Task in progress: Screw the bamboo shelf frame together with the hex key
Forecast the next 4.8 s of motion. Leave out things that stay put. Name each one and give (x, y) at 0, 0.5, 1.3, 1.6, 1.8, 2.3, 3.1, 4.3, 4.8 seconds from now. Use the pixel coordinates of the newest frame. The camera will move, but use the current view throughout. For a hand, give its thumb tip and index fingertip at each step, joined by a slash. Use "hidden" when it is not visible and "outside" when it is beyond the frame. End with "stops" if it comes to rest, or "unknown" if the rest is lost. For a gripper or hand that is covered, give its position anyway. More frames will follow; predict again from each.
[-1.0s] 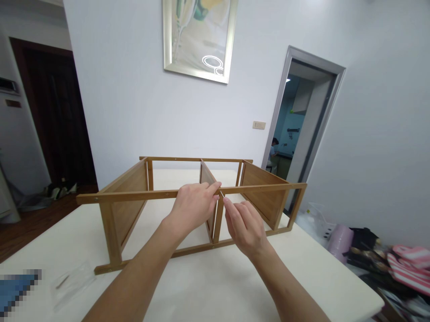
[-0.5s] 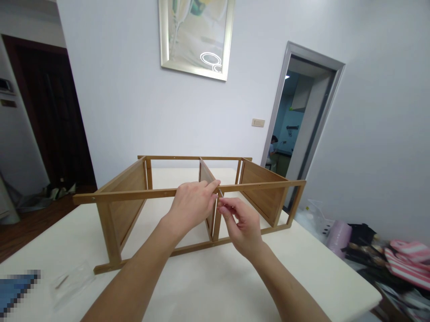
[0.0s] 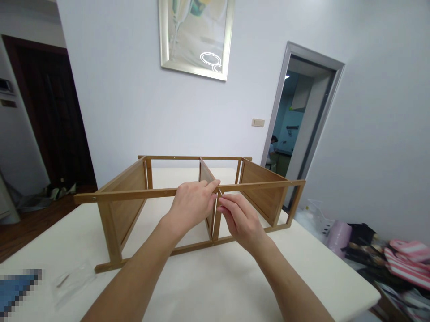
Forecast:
left hand: (213, 193)/(218, 183) (217, 193)/(218, 183) (217, 192)/(218, 183) (216, 191)/(217, 184) (216, 192)/(218, 184) (215, 192)/(218, 184) (214, 192)/(217, 185) (202, 186)/(195, 198) (202, 186)/(196, 197)
right hand: (224, 210)/(217, 202) (229, 193)/(228, 193) (229, 207)/(225, 200) (232, 205)/(228, 197) (230, 203)/(225, 194) (228, 202)/(226, 198) (224, 198)/(220, 194) (224, 200)/(221, 194) (226, 197)/(222, 195)

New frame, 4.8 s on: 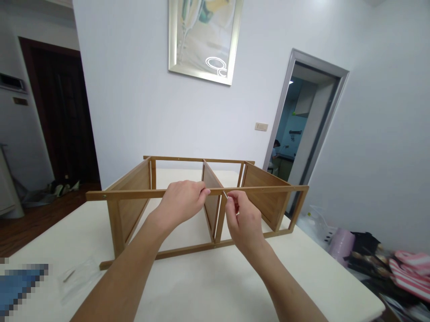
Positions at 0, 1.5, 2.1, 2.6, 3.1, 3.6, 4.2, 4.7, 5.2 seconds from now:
left hand: (206, 188)/(200, 198) (197, 188)/(193, 199) (197, 188)/(191, 201) stops
right hand: (230, 199)/(226, 198) (236, 211)/(225, 201) (233, 209)/(227, 205) (227, 198)/(230, 210) (227, 199)/(232, 213) (233, 201)/(231, 207) (231, 207)/(233, 209) (229, 204)/(235, 216) (229, 204)/(231, 213)

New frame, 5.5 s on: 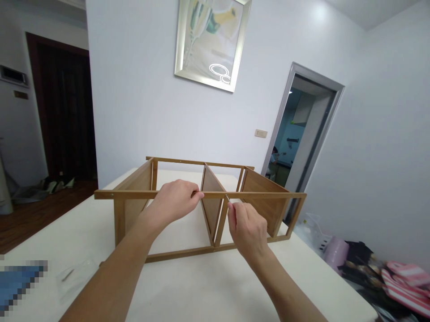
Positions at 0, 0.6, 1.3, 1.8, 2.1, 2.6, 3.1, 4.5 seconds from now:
silver hex key: (229, 201) (247, 204) (236, 199) (231, 202) (232, 202) (231, 201) (231, 201) (235, 200)
left hand: (201, 192)/(193, 204) (200, 192)/(193, 204) (203, 193)/(197, 202) (209, 198)/(199, 205) (211, 198)/(201, 206) (211, 198)/(202, 205) (214, 196)/(202, 205) (146, 192)/(148, 180)
right hand: (231, 207)/(233, 216) (254, 192)/(252, 202) (239, 205)/(240, 193) (235, 205)/(232, 201) (236, 204)/(233, 199) (235, 203)/(230, 200) (234, 205)/(235, 204) (234, 203)/(232, 199)

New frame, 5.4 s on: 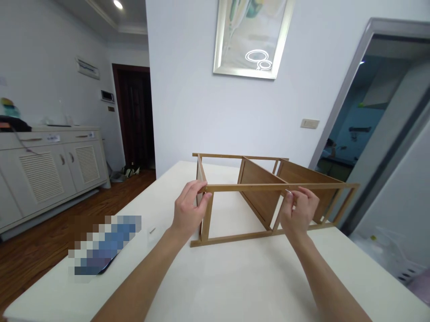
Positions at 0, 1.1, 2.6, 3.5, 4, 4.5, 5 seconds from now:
silver hex key: (289, 192) (210, 196) (208, 197) (209, 196) (210, 200) (213, 202) (211, 199)
left hand: (206, 193)/(209, 183) (206, 201)/(210, 200) (212, 197)/(220, 201) (196, 191)/(216, 194) stops
right hand: (289, 194)/(288, 192) (216, 209)/(207, 203) (216, 211)/(206, 204) (212, 209)/(206, 206) (217, 200)/(215, 202) (222, 209)/(215, 206) (210, 205)/(216, 221)

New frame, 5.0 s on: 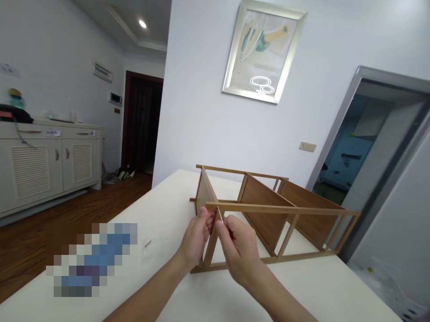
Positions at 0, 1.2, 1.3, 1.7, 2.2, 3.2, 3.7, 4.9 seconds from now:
left hand: (206, 205)/(225, 210) (218, 214)/(225, 215) (218, 214)/(225, 216) (219, 215)/(224, 221) (218, 214)/(223, 220) (218, 214)/(224, 217) (220, 218)/(225, 225) (214, 209)/(221, 221)
right hand: (220, 222)/(225, 241) (230, 233)/(217, 222) (228, 232)/(218, 223) (221, 221)/(221, 227) (220, 221)/(223, 234) (224, 225)/(216, 218) (229, 230)/(221, 225) (224, 220)/(215, 211)

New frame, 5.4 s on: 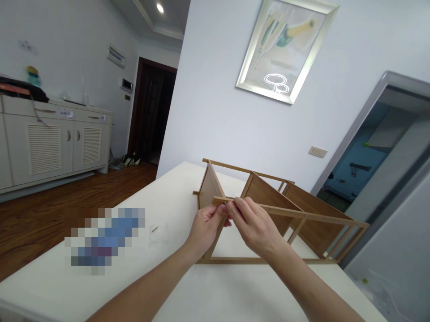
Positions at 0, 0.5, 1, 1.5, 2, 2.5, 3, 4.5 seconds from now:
bamboo shelf frame: (266, 212) (266, 211) (266, 211) (266, 210) (267, 211) (266, 211) (270, 211) (268, 203)
silver hex key: (226, 206) (225, 204) (227, 205) (230, 206) (231, 208) (231, 208) (229, 206) (283, 235)
left hand: (225, 204)/(231, 216) (226, 204)/(231, 213) (226, 206)/(231, 215) (227, 204)/(231, 215) (226, 204)/(231, 219) (227, 204)/(230, 219) (227, 207)/(230, 216) (232, 219)/(225, 224)
right hand: (233, 212)/(229, 210) (234, 204)/(230, 208) (234, 203)/(230, 205) (239, 209)/(233, 200) (237, 212)/(235, 214) (236, 213)/(234, 215) (240, 212)/(232, 205) (285, 230)/(283, 234)

